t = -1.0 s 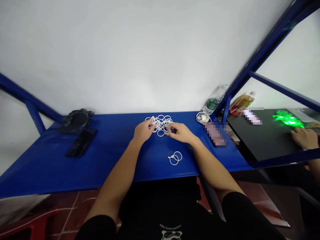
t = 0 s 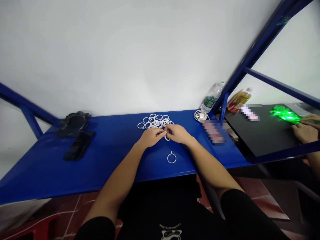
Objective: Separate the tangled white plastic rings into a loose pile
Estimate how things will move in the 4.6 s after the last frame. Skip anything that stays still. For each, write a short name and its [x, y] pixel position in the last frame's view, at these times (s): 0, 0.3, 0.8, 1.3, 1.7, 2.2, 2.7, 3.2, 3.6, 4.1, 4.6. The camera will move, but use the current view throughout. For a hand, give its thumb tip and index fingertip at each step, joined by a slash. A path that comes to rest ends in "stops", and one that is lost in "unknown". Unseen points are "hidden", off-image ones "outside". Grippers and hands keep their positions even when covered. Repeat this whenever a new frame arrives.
white plastic ring: [167, 136] [164, 131] [167, 132] [160, 132] hidden hidden hidden hidden hidden hidden hidden
white plastic ring: [171, 158] [171, 158] [171, 158] [171, 158] [166, 143] [168, 133] [165, 128] [163, 133] [165, 131] hidden hidden
left hand: [165, 133]/[165, 134] [162, 131]/[163, 134] [165, 133]/[165, 135] [153, 125]/[154, 121] [163, 131]/[163, 131] [166, 134]/[166, 135] [164, 130]/[165, 132] [162, 130]/[160, 133] [162, 131]/[161, 135] [160, 133]/[154, 118] [161, 132]/[155, 120]
right hand: [168, 134]/[166, 133] [166, 131]/[163, 129] [169, 131]/[166, 132] [173, 152]/[169, 144] [169, 141]/[168, 141] [168, 132]/[168, 134] [168, 128]/[160, 125] [166, 129]/[164, 127] [168, 131]/[165, 131] [173, 125]/[166, 122] [162, 135]/[162, 121]

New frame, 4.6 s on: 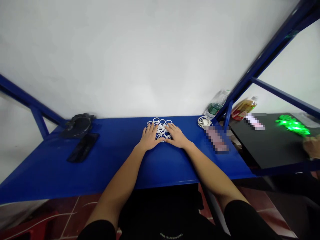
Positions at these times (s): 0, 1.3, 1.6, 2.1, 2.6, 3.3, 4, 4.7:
white plastic ring: hidden [165, 134] [167, 135] [168, 136] [185, 129] [189, 131] stops
left hand: [163, 137]/[158, 125] [163, 132]/[164, 131] [164, 133]/[166, 132] [165, 133]/[166, 133] [164, 134]/[165, 133] [165, 136]/[166, 136] [162, 134]/[162, 132] [166, 134]/[165, 134]
right hand: [164, 140]/[164, 126] [165, 137]/[164, 131] [167, 134]/[164, 132] [167, 134]/[165, 133] [184, 127]/[181, 125] [172, 132]/[171, 126] [168, 131]/[167, 131] [167, 133]/[165, 131]

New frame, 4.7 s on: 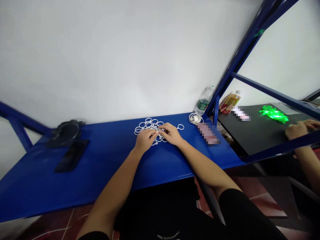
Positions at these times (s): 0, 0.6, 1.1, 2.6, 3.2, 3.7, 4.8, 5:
white plastic ring: [158, 133] [158, 133] [177, 126] [186, 131] stops
white plastic ring: hidden hidden hidden [159, 130] [159, 131] [176, 124] [179, 131] [179, 131]
left hand: [158, 133]/[158, 133] [158, 132]/[159, 133] [163, 139]/[161, 131] [160, 135]/[160, 131] [158, 132]/[158, 133] [160, 136]/[160, 135] [156, 136]/[156, 136] [157, 134]/[158, 134]
right hand: [159, 132]/[157, 130] [159, 131]/[156, 129] [176, 124]/[174, 124] [160, 129]/[158, 128] [159, 131]/[158, 132] [176, 120]/[175, 120] [160, 136]/[157, 135] [159, 134]/[159, 134]

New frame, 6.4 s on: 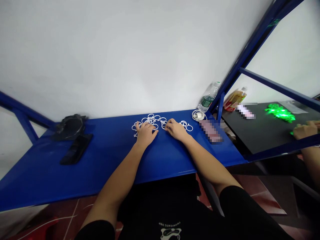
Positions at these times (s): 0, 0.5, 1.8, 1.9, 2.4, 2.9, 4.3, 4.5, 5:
white plastic ring: [165, 126] [161, 127] [169, 124] [170, 125] [180, 124] hidden hidden hidden hidden
white plastic ring: hidden hidden hidden hidden [164, 123] [164, 124] [161, 128] [164, 129] [177, 130]
left hand: [157, 129]/[157, 128] [158, 126]/[160, 124] [163, 132]/[163, 130] [163, 132]/[163, 130] [163, 134]/[162, 132] [157, 132]/[160, 131] [160, 128]/[161, 129] [161, 127]/[161, 129] [160, 130]/[162, 131]
right hand: [166, 129]/[165, 129] [161, 132]/[161, 133] [169, 127]/[168, 123] [168, 128]/[167, 126] [178, 123]/[179, 123] [166, 128]/[161, 124] [161, 129]/[161, 130] [162, 127]/[162, 129] [175, 124]/[177, 124]

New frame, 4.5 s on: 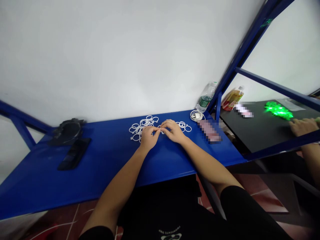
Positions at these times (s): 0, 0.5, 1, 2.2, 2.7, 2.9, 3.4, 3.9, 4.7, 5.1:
white plastic ring: [162, 131] [176, 131] hidden hidden hidden hidden hidden hidden hidden hidden
white plastic ring: hidden [160, 129] [160, 128] [175, 131] [175, 133] hidden hidden hidden hidden hidden
white plastic ring: hidden hidden hidden [155, 120] [156, 121] [164, 123] [163, 130] [163, 130] [172, 129] hidden
left hand: [159, 129]/[159, 131] [159, 132]/[161, 133] [159, 129]/[159, 130] [158, 127]/[158, 125] [156, 123]/[160, 124] [163, 124]/[166, 121] [163, 129]/[162, 128] [162, 128]/[163, 127] [147, 130]/[149, 128] [149, 130]/[150, 128]
right hand: [160, 129]/[160, 130] [173, 125]/[175, 126] [161, 130]/[159, 129] [175, 123]/[174, 124] [174, 127]/[173, 127] [169, 126]/[167, 124] [163, 129]/[163, 130] [162, 127]/[161, 126] [169, 127]/[168, 126] [165, 131]/[163, 130]

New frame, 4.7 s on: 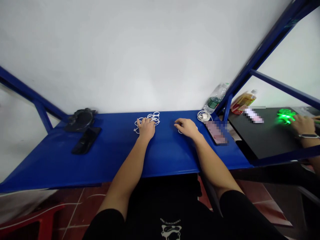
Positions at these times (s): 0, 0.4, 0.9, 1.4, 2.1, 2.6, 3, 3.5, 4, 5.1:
white plastic ring: hidden hidden [156, 119] [171, 123] [169, 129] [181, 125] [181, 124] hidden hidden hidden
left hand: [154, 125]/[156, 124] [156, 125]/[156, 124] [156, 123]/[158, 123] [167, 126]/[169, 127] [169, 126]/[170, 127] [160, 117]/[159, 115] [161, 116]/[160, 116] [154, 118]/[155, 119] [162, 120]/[162, 125] [168, 124]/[169, 125]
right hand: [175, 125]/[175, 123] [171, 128]/[170, 127] [170, 129]/[168, 127] [173, 119]/[168, 118] [169, 125]/[169, 126] [183, 122]/[182, 123] [182, 123]/[185, 124] [169, 130]/[168, 127] [166, 128]/[164, 124] [169, 125]/[169, 128]

